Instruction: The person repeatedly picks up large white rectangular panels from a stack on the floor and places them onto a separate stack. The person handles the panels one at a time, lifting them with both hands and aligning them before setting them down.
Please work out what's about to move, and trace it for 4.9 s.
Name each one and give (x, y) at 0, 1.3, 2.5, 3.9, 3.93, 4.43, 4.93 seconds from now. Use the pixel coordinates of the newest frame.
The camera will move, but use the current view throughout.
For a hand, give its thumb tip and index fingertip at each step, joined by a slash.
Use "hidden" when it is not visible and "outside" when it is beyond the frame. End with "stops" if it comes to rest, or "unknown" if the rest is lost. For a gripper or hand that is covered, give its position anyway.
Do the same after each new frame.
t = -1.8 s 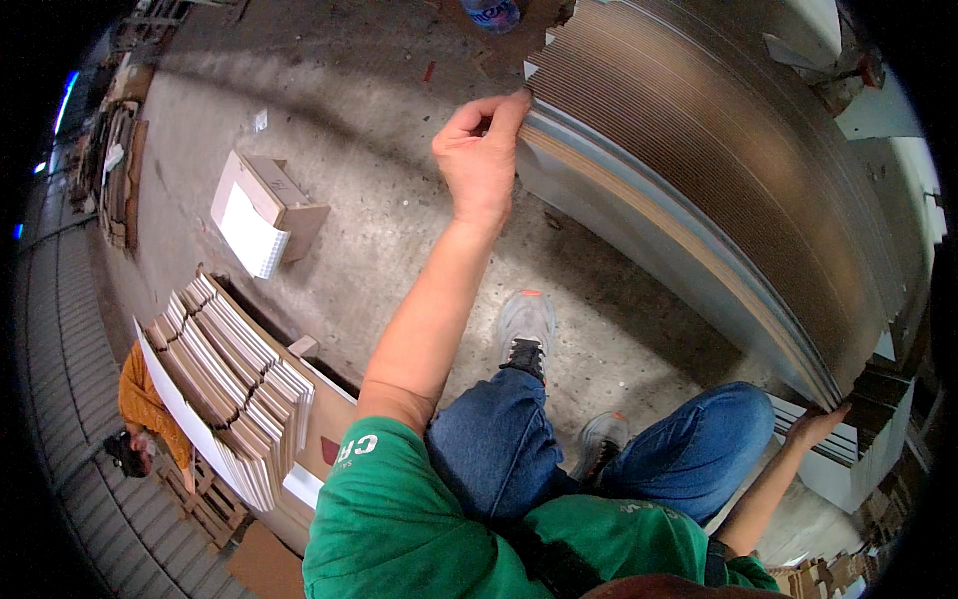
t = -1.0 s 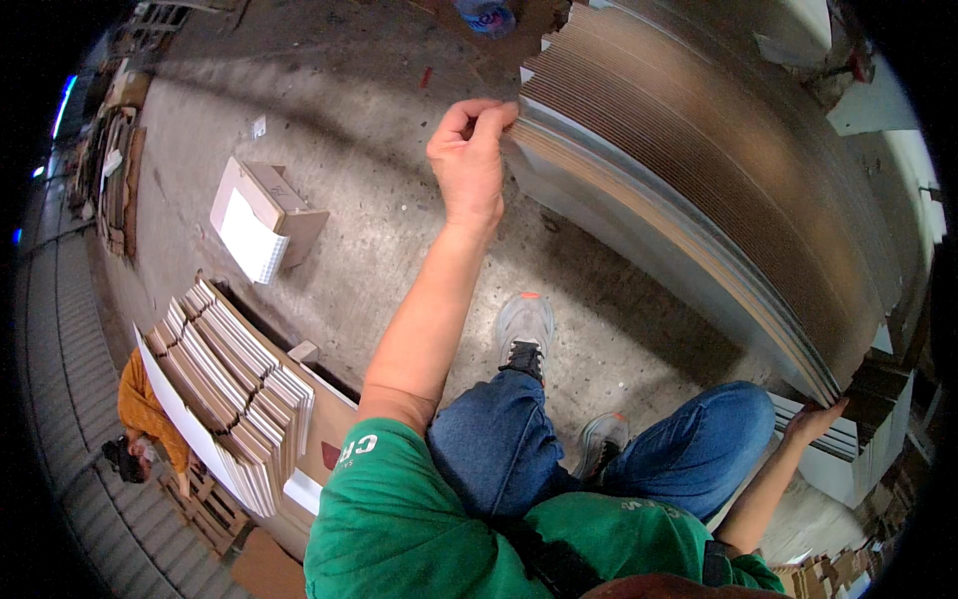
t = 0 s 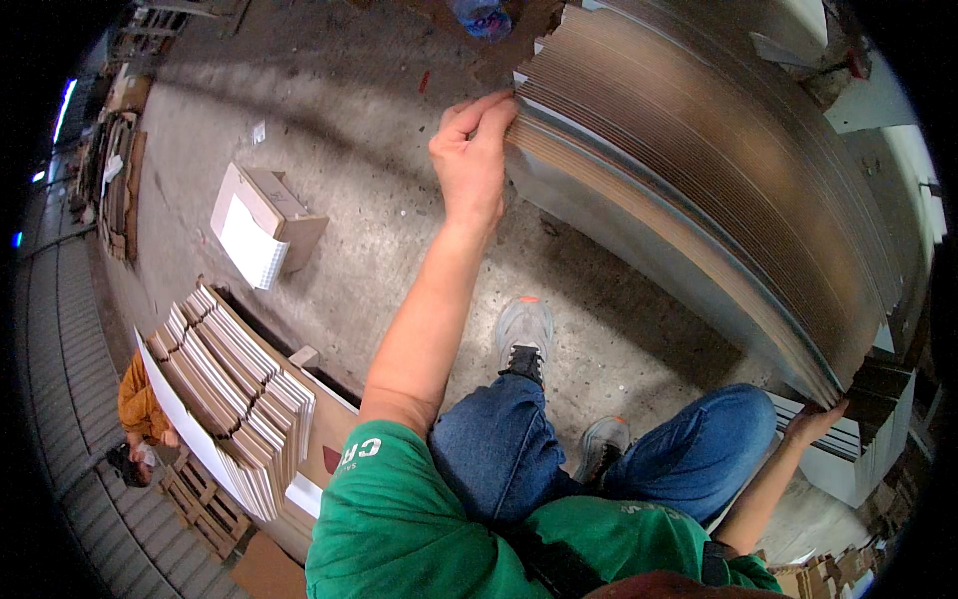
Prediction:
left hand: (508, 104)/(509, 99) (504, 101)/(510, 105) (508, 91)/(518, 86) (505, 80)/(516, 79) (504, 80)/(516, 79) (501, 83)/(513, 84) (499, 83)/(512, 87)

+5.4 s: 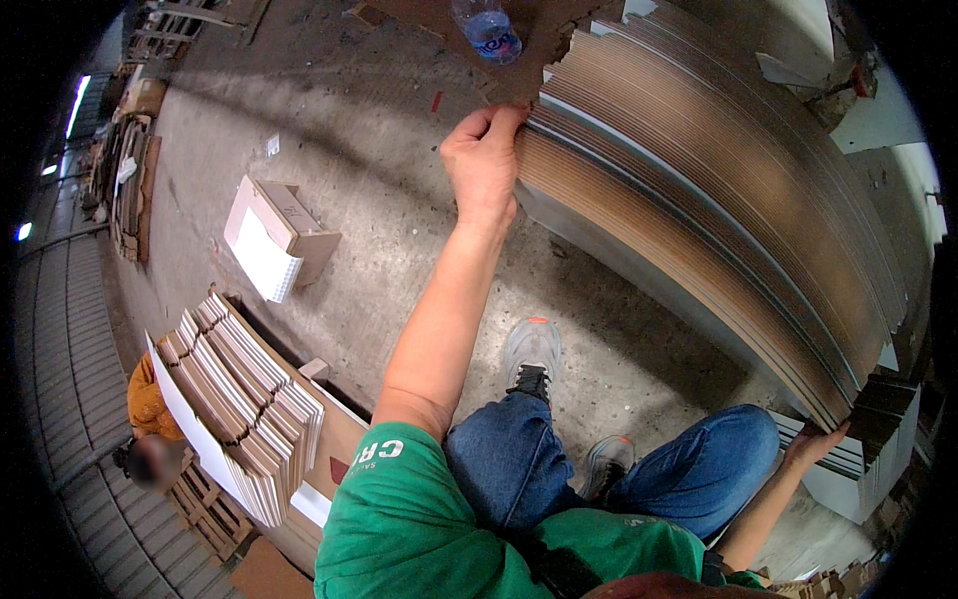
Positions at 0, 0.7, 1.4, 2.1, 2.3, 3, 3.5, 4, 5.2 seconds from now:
bundle of white cardboard panels: (698, 253) (697, 255) (695, 258) (699, 249) (700, 252) (671, 259) (652, 248) (650, 245) (655, 255)
left hand: (515, 109)/(524, 107) (514, 109)/(522, 106) (512, 114)/(520, 114) (526, 95)/(533, 98) (530, 97)/(535, 98) (514, 125)/(520, 127) (481, 179)/(496, 172) (492, 188)/(495, 178) (501, 185)/(500, 168)
right hand: (845, 425)/(844, 408) (844, 425)/(843, 408) (840, 427)/(841, 410) (842, 422)/(844, 409) (843, 423)/(844, 409) (783, 354)/(810, 319) (766, 332)/(784, 300) stops

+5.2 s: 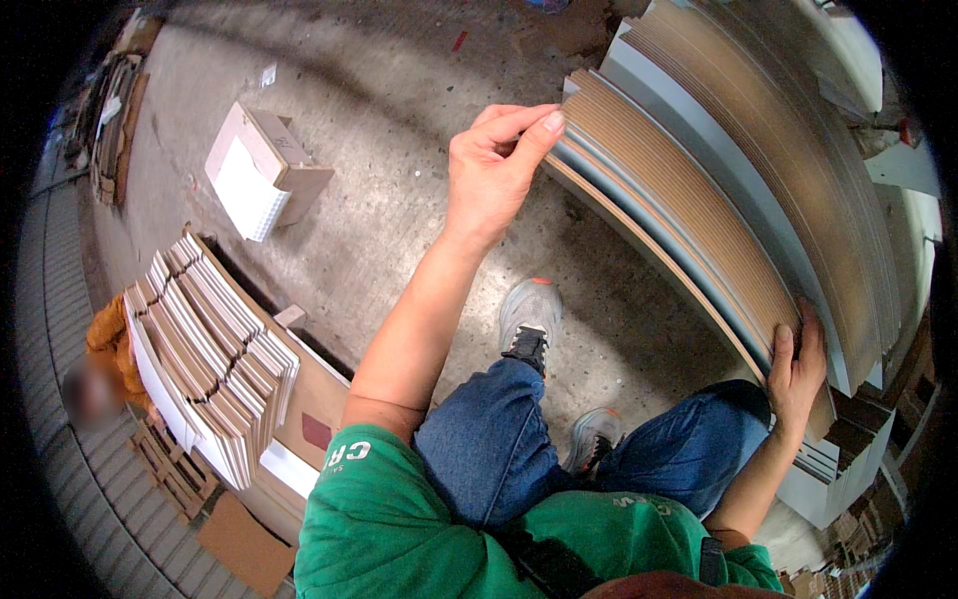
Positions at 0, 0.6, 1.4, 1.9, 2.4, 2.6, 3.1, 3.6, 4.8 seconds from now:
left hand: (557, 127)/(555, 110) (553, 123)/(552, 115) (559, 116)/(554, 110) (566, 114)/(561, 111) (561, 115)/(557, 103) (560, 115)/(559, 101) (559, 110)/(559, 100) (552, 115)/(557, 99) (569, 96)/(559, 91)

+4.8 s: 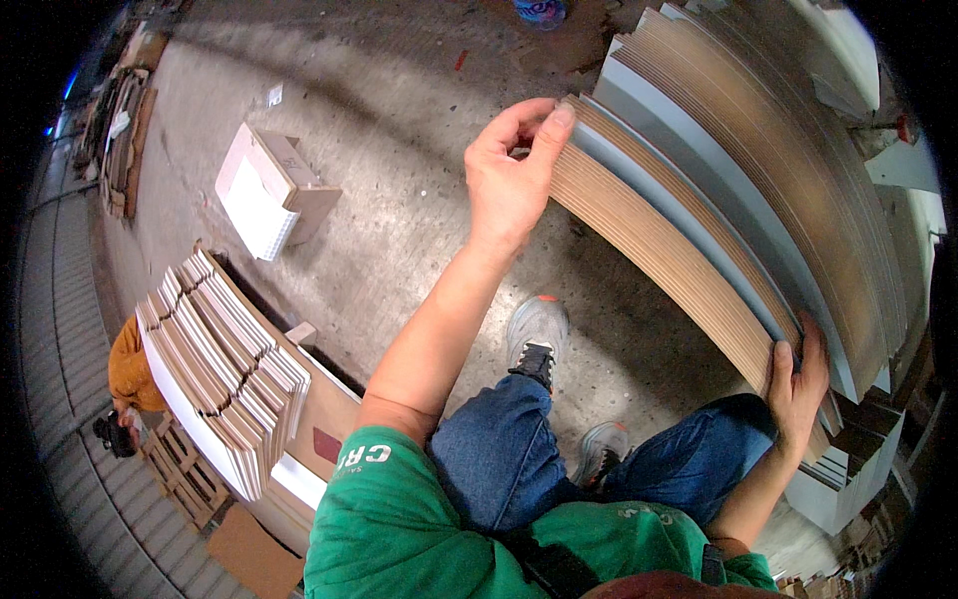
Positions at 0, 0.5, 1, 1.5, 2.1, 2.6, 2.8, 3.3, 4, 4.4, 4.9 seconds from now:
bundle of white cardboard panels: (699, 250) (693, 250) (697, 248) (697, 248) (696, 249) (693, 247) (694, 263) (732, 322) (704, 343) (697, 365) (703, 337)
left hand: (564, 118)/(555, 112) (557, 108)/(556, 106) (551, 119)/(548, 101) (567, 100)/(565, 99) (563, 107)/(565, 98) (552, 103)/(557, 91) (538, 111)/(552, 93) (468, 85)/(548, 82) (470, 99)/(505, 98) (495, 210)/(509, 186) (479, 183)/(512, 169)
right hand: (784, 343)/(802, 314) (782, 343)/(802, 315) (782, 343)/(802, 316) (782, 344)/(802, 315) (783, 343)/(803, 315) (792, 337)/(800, 314) (788, 340)/(796, 322) (807, 438)/(804, 416) (788, 437)/(787, 404) (788, 432)/(787, 408) (803, 406)/(801, 384)

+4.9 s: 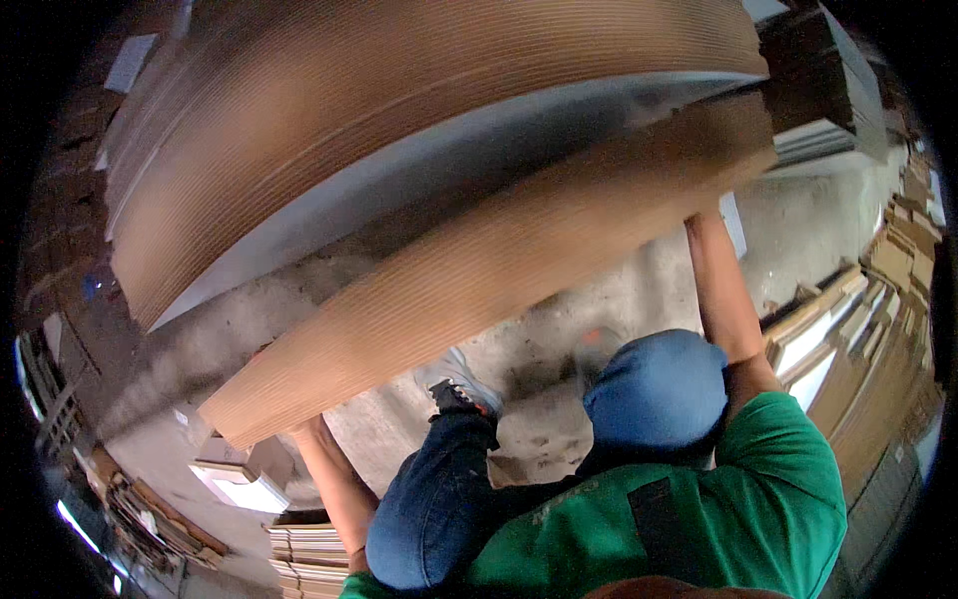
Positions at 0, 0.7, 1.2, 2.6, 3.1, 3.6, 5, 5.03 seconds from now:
bundle of white cardboard panels: (486, 270) (674, 489) (783, 590) (791, 422) (778, 432) (769, 427) (771, 436) (771, 436)
left hand: (251, 404)/(255, 356) (186, 548)/(188, 509) unknown
right hand: (719, 132)/(692, 110) (823, 271)/(798, 256) (835, 490)/(824, 471) (761, 459)/(746, 464) (742, 486)/(730, 481) (728, 475)/(715, 471) (737, 482)/(723, 473) (738, 481)/(725, 473)

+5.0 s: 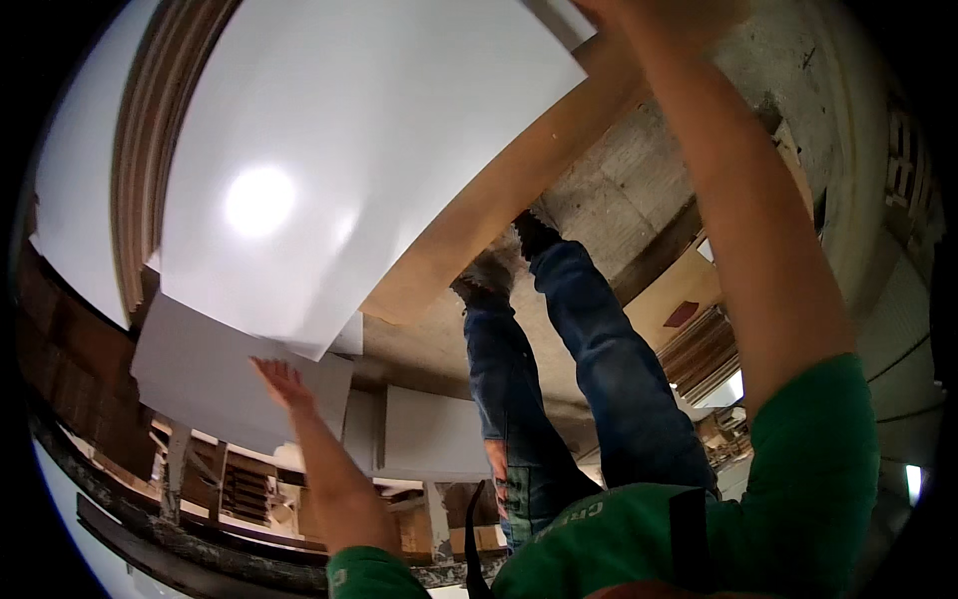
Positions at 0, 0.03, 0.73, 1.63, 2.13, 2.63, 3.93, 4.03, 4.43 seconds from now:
bundle of white cardboard panels: (352, 157) (353, 161) (362, 182) (342, 195) (282, 196) stops
left hand: (255, 363)/(264, 361) (248, 354)/(257, 350) (230, 324)/(239, 309) (231, 319)/(244, 307) (273, 340)/(297, 330) (534, 467)/(551, 448) (606, 510)/(604, 501) (600, 511)/(598, 501) (533, 482)/(539, 469)
right hand: outside outside outside outside (637, 95)/(645, 90) (586, 265)/(607, 243) (516, 491)/(521, 461) (508, 486)/(510, 457) (420, 441)/(415, 428)

